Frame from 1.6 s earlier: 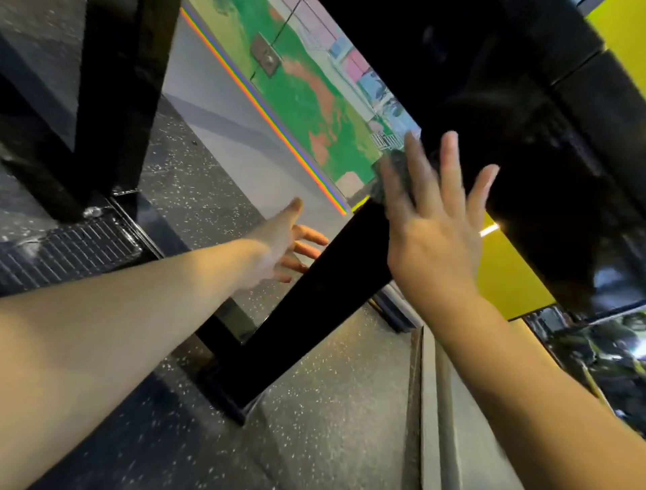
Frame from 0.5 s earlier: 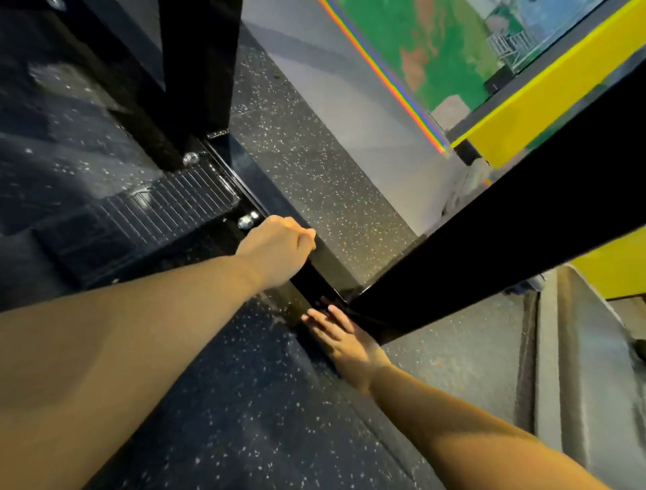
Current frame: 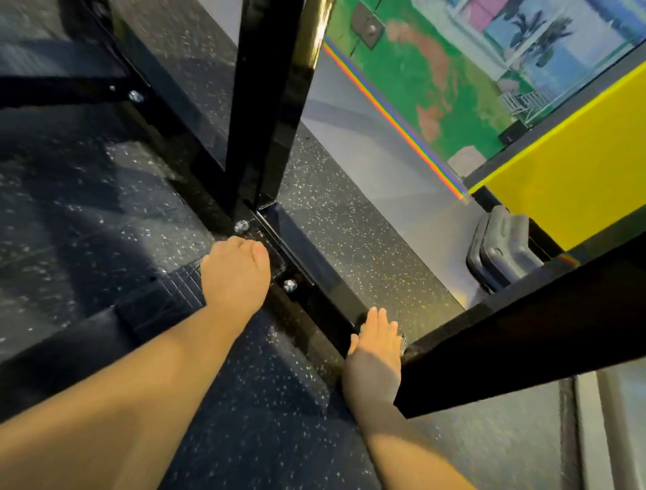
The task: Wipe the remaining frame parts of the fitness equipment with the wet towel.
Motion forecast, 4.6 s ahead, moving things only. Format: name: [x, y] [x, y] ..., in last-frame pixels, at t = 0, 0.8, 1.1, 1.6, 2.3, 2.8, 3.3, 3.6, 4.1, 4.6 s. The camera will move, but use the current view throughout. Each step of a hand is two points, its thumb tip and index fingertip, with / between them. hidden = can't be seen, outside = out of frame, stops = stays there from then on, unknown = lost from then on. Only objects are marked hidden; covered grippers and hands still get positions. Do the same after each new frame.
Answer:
blue-green towel: [392, 339] [294, 240] [286, 240] [277, 75] [249, 40] outside outside hidden hidden hidden
left hand: [250, 241]/[255, 249] [177, 269]/[185, 257] [175, 263]/[173, 273] [285, 59]/[278, 76] [223, 22]/[219, 26] outside outside unknown
right hand: [353, 348]/[374, 316] [269, 247]/[284, 214] [292, 258]/[275, 221] [279, 35]/[248, 40] outside outside outside outside outside outside

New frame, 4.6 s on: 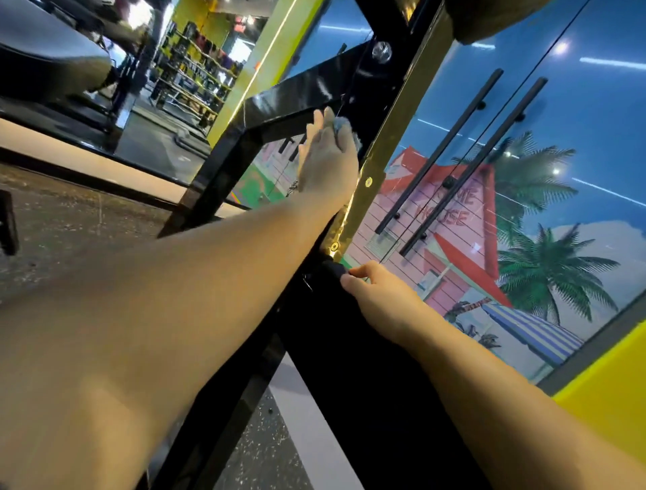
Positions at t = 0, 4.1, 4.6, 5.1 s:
blue-green towel: [341, 130] [121, 404] outside [215, 371]
left hand: [341, 127]/[328, 113] [127, 404]/[125, 410] outside [218, 382]/[207, 363]
right hand: [341, 270]/[343, 274] [178, 423]/[181, 431] [167, 424]/[181, 433] [242, 378]/[246, 365]

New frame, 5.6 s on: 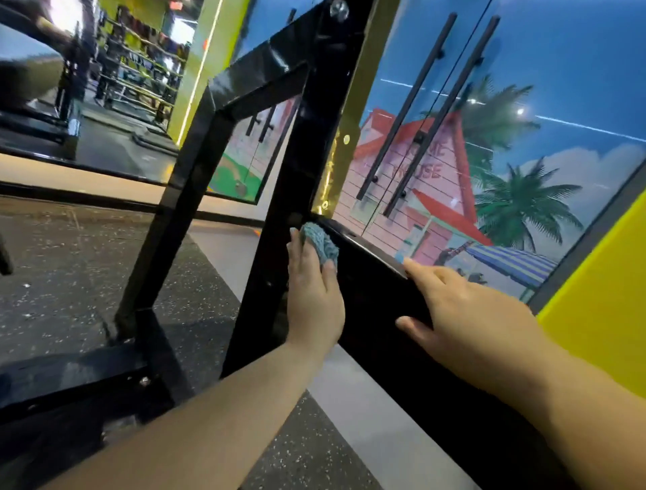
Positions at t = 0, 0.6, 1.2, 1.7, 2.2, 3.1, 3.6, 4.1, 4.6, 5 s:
blue-green towel: [319, 242] [386, 322] outside outside outside hidden hidden hidden hidden hidden
left hand: [325, 253]/[301, 222] [410, 339]/[365, 317] outside outside outside unknown
right hand: [392, 310]/[398, 245] [460, 328]/[444, 284] outside outside outside unknown

